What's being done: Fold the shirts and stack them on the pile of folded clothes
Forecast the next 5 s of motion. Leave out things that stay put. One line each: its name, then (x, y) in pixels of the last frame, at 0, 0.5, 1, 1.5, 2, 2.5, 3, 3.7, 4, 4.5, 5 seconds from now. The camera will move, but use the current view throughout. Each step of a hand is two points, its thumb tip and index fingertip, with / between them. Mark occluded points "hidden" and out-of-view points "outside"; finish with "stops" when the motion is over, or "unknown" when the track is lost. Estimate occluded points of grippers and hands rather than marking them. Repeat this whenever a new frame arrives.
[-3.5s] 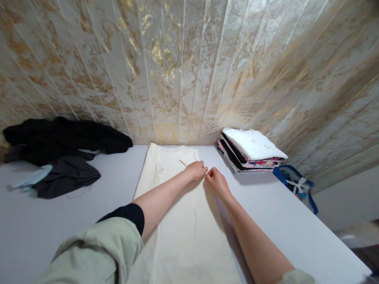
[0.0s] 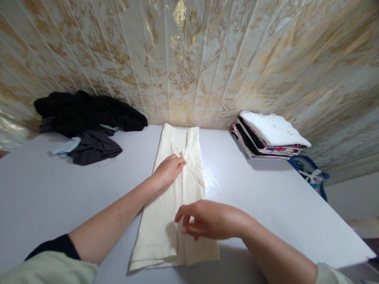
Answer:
cream shirt: (179, 188) (178, 184) (179, 184) (178, 183) (178, 185) (178, 183) (177, 181) (176, 179) (176, 179) (176, 179) (177, 183)
left hand: (181, 165)/(187, 166) (181, 220)/(187, 226) (179, 232)/(190, 233) (182, 239)/(184, 242) (179, 246)/(184, 259) (177, 200)/(177, 203) (176, 198)/(176, 200) (174, 194)/(172, 196) (174, 193)/(172, 195) (173, 193)/(172, 198) (173, 183)/(177, 171)
right hand: (189, 226)/(179, 225) (207, 189)/(208, 190) (205, 189)/(208, 190) (206, 189)/(209, 190) (207, 187)/(203, 188) (200, 170)/(195, 171) (185, 153)/(183, 152) (175, 150)/(178, 152) (177, 148)/(179, 152) (179, 149)/(180, 150) (181, 148)/(180, 147)

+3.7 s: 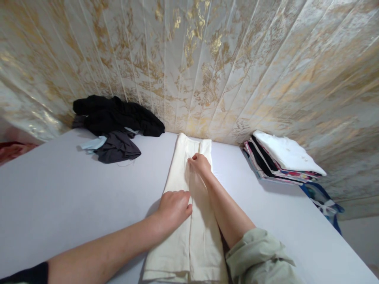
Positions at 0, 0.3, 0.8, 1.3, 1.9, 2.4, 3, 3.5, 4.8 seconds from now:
cream shirt: (189, 189) (189, 189) (189, 189) (189, 194) (190, 197) (189, 195) (190, 192) (190, 198) (195, 198)
left hand: (188, 204)/(186, 206) (188, 204)/(186, 205) (187, 203)/(186, 208) (186, 193)/(190, 181) (186, 170)/(191, 171) (185, 167)/(192, 162) (186, 167)/(193, 161) (189, 170)/(194, 161) (200, 280)/(202, 271)
right hand: (190, 160)/(192, 162) (191, 158)/(192, 162) (193, 159)/(194, 160) (196, 159)/(194, 157) (195, 171)/(196, 172) (198, 166)/(198, 166) (199, 163)/(198, 161) (200, 169)/(195, 165) (217, 188)/(210, 179)

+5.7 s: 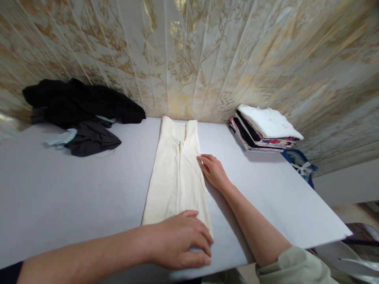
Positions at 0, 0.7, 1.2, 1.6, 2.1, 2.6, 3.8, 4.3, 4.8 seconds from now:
left hand: (209, 255)/(215, 252) (174, 156)/(172, 146) (178, 148)/(176, 138) (177, 178)/(176, 160) (174, 188)/(176, 169) (178, 210)/(180, 183) (176, 170)/(179, 157) (156, 244)/(157, 238) (145, 239)/(151, 244)
right hand: (202, 164)/(196, 158) (178, 156)/(181, 144) (181, 149)/(181, 139) (182, 153)/(182, 142) (186, 193)/(186, 173) (186, 185)/(183, 171) (182, 255)/(164, 221) (195, 210)/(183, 200) (195, 233)/(185, 230)

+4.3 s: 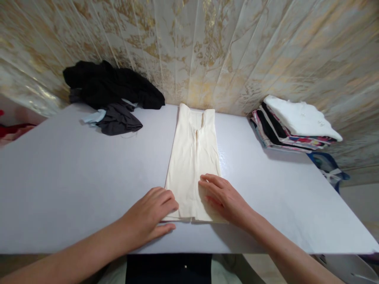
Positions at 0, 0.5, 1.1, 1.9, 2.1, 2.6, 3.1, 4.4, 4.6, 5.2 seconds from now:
left hand: (173, 219)/(174, 214) (164, 212)/(168, 218) (166, 216)/(169, 215) (161, 215)/(161, 220) (158, 214)/(158, 223) (164, 216)/(159, 218) (200, 144)/(204, 136) stops
right hand: (210, 197)/(198, 186) (208, 216)/(199, 212) (197, 214)/(189, 211) (195, 220)/(190, 218) (195, 217)/(191, 219) (206, 180)/(198, 179) (203, 153)/(204, 143) (199, 119)/(203, 113) (203, 115)/(205, 111) (210, 113)/(208, 112)

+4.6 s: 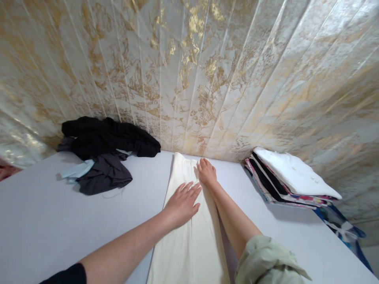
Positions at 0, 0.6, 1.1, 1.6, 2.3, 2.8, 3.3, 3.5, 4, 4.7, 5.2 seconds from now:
cream shirt: (191, 226) (192, 223) (191, 222) (190, 222) (190, 216) stops
right hand: (200, 164)/(202, 158) (207, 161)/(205, 159) (209, 166)/(206, 162) (212, 167)/(207, 165) (211, 163)/(210, 157) (185, 157)/(184, 152) (181, 162)/(180, 159) (182, 160)/(182, 159) (185, 159)/(184, 153) (187, 160)/(186, 153) (186, 160)/(185, 161)

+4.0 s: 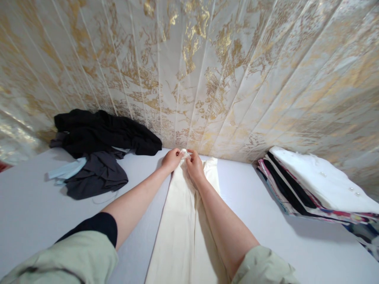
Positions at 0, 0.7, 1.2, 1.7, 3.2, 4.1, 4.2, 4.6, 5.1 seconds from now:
cream shirt: (191, 227) (192, 226) (191, 226) (192, 224) (192, 223) (191, 226) (191, 232) (193, 237) (191, 245)
left hand: (183, 153)/(182, 156) (182, 151)/(180, 156) (181, 153)/(180, 156) (187, 162)/(191, 160) (192, 170)/(192, 160) (188, 165)/(190, 157) (186, 169)/(189, 162) (193, 188)/(191, 174) (191, 195)/(188, 179)
right hand: (188, 159)/(187, 152) (191, 160)/(190, 151) (190, 160)/(188, 161) (194, 159)/(190, 159) (205, 163)/(206, 163) (197, 172)/(202, 162) (198, 172)/(202, 162) (204, 174)/(208, 164) (197, 191)/(204, 178)

